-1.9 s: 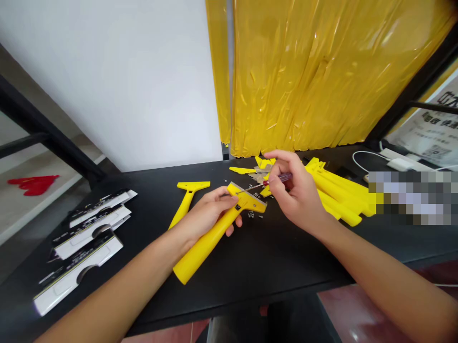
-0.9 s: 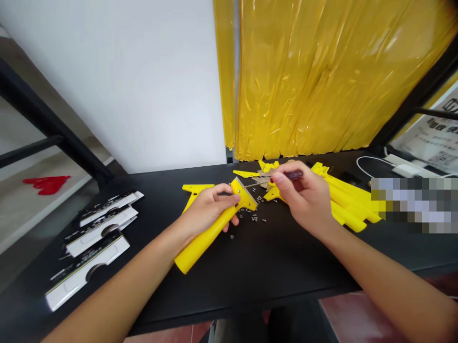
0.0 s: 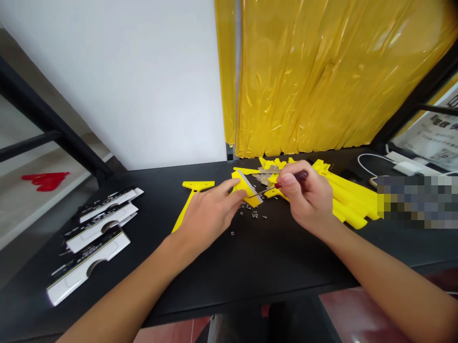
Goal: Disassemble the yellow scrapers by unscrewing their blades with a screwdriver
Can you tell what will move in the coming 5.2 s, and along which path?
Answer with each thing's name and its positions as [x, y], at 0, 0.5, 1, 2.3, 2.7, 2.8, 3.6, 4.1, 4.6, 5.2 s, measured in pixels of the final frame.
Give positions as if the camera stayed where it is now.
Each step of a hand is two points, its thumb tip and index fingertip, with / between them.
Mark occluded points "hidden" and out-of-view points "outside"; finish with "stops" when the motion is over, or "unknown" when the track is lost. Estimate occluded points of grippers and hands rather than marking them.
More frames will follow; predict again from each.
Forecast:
yellow scraper handle: [235, 191] [236, 195] [234, 191] [212, 228] [212, 230] [211, 229] [203, 226] [199, 221] [160, 203] [183, 205]
small screwdriver with dark red handle: [279, 184] [275, 186] [279, 183] [266, 193] [263, 197] [261, 199] [270, 186] [261, 186] hidden hidden
silver scraper blade: [250, 186] [250, 188] [249, 187] [238, 176] [241, 178] [240, 178] [247, 181] [236, 181] [265, 170] [263, 170]
yellow blade cover plate: [246, 191] [247, 193] [245, 191] [235, 183] [237, 185] [237, 185] [240, 193] [233, 196] [176, 171] [174, 181]
left hand: [241, 201]/[243, 197] [239, 205]/[246, 199] [239, 202]/[245, 197] [241, 188]/[239, 187] [243, 192]/[242, 191] [244, 192]/[241, 193] [243, 198]/[243, 195] [235, 191]/[216, 203] [195, 184]/[187, 184] unknown
right hand: [281, 177]/[280, 183] [271, 182]/[272, 186] [278, 182]/[277, 185] [251, 195]/[250, 188] [252, 197]/[248, 196] [254, 195]/[250, 194] [255, 186]/[255, 193] [247, 181]/[248, 190] [274, 171]/[274, 172] [275, 171]/[271, 169]

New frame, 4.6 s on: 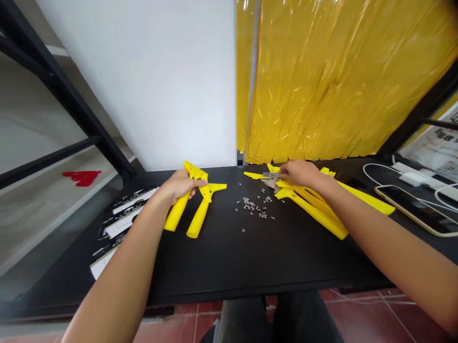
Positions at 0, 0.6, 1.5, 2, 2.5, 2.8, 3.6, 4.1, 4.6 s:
yellow scraper handle: [181, 200] [201, 202] [243, 205] [262, 195] [224, 209] [224, 210] [216, 221] [220, 222] [219, 228]
silver scraper blade: [272, 175] [271, 175] [279, 170] [279, 170] [270, 176] [268, 174] [251, 194] [254, 193] [251, 199]
yellow blade cover plate: [195, 172] [193, 183] [189, 196] stops
right hand: [281, 176]/[281, 177] [282, 176]/[278, 175] [243, 200]/[234, 191] [251, 191]/[258, 190] [270, 173]/[270, 172] [276, 175]/[274, 175] [249, 198]/[252, 197] [252, 193]/[254, 196] [249, 199]/[253, 202]

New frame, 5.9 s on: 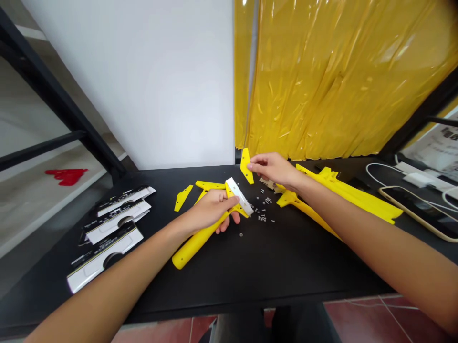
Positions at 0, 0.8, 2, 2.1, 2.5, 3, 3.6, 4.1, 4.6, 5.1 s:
yellow scraper handle: [205, 232] [210, 236] [210, 235] [211, 233] [210, 235] [210, 230] [220, 230] [220, 229] [220, 232] [220, 243]
silver scraper blade: [240, 196] [237, 185] [233, 185] [235, 185] [251, 199] [242, 191] [240, 188] [245, 188] [241, 183] [240, 185]
yellow blade cover plate: [247, 166] [246, 201] [247, 201] [248, 200] [247, 201] [239, 195] [238, 192] [243, 191] [240, 189] [238, 191]
left hand: [243, 198]/[241, 213] [247, 209]/[245, 215] [252, 205]/[243, 219] [251, 204]/[245, 218] [250, 206]/[246, 217] [243, 195]/[239, 214] [242, 191]/[243, 208] [246, 192]/[244, 210] [248, 194]/[245, 210] [249, 196]/[245, 205]
right hand: [247, 168]/[249, 173] [246, 203]/[237, 197] [247, 202]/[249, 203] [246, 202]/[248, 203] [247, 204]/[248, 205] [263, 191]/[264, 194] [267, 203]/[262, 203] [265, 202]/[265, 205] [253, 200]/[252, 202] [249, 203]/[250, 205]

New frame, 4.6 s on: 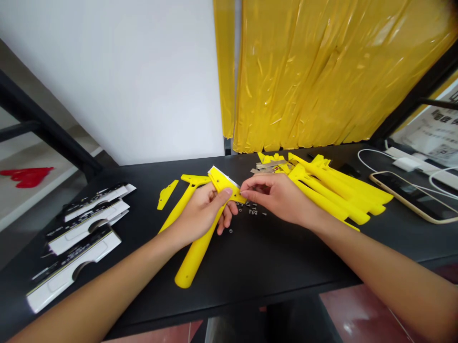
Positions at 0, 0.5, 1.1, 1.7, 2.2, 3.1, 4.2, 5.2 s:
yellow scraper handle: [205, 233] [205, 246] [204, 242] [198, 240] [200, 240] [202, 230] [199, 222] [203, 227]
silver scraper blade: [228, 178] [227, 180] [227, 178] [230, 180] [230, 182] [228, 179] [220, 171] [226, 181]
yellow blade cover plate: [225, 185] [224, 187] [224, 184] [225, 186] [225, 188] [223, 185] [216, 176] [221, 185]
left hand: [236, 190]/[233, 207] [238, 192]/[233, 201] [237, 190]/[234, 200] [230, 188]/[214, 173] [232, 189]/[225, 180] [231, 187]/[230, 205] [226, 178]/[222, 195] [231, 189]/[228, 204]
right hand: [242, 196]/[241, 198] [238, 199]/[239, 202] [235, 200]/[233, 186] [233, 199]/[233, 191] [232, 205]/[234, 194] [240, 201]/[230, 192] [258, 170]/[256, 172] unknown

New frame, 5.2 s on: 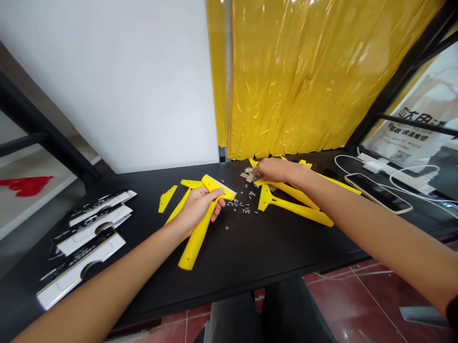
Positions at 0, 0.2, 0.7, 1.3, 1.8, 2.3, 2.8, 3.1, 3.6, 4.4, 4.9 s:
yellow scraper handle: [203, 224] [202, 227] [201, 230] [204, 229] [204, 228] [204, 229] [203, 233] stops
silver scraper blade: [222, 184] [222, 186] [224, 188] [225, 187] [224, 187] [225, 188] [227, 190] stops
yellow blade cover plate: [218, 188] [219, 190] [221, 191] [221, 191] [221, 190] [222, 192] [224, 194] stops
left hand: [227, 190]/[224, 204] [227, 191]/[225, 203] [228, 194]/[225, 203] [228, 194]/[226, 203] [228, 194]/[226, 204] [228, 196]/[226, 204] [227, 199]/[229, 206] stops

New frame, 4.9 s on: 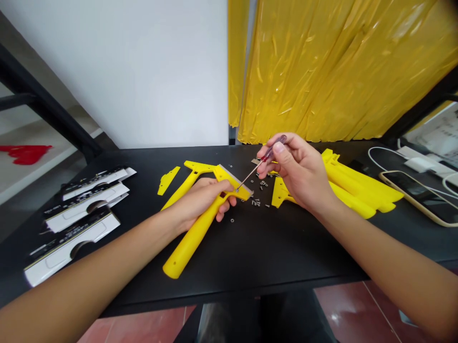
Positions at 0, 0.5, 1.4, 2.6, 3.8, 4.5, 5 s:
yellow scraper handle: [201, 225] [202, 225] [203, 225] [202, 225] [204, 224] [203, 216] [205, 212]
small screwdriver with dark red handle: [261, 162] [261, 162] [270, 156] [263, 177] [280, 170] [276, 165] [268, 163]
silver scraper blade: [236, 179] [237, 179] [237, 179] [235, 175] [238, 174] [227, 164] [222, 160]
yellow blade cover plate: [233, 183] [233, 183] [233, 183] [233, 182] [234, 179] [224, 169] [219, 165]
left hand: [236, 188]/[238, 196] [237, 189]/[239, 195] [243, 187]/[238, 198] [247, 193]/[239, 205] [243, 185]/[242, 194] [232, 174]/[234, 183] [232, 170]/[233, 180]
right hand: [276, 145]/[270, 148] [275, 145]/[270, 148] [284, 141]/[278, 143] [240, 189]/[248, 194] [271, 149]/[273, 177] [263, 157]/[266, 161] [259, 157]/[262, 166]

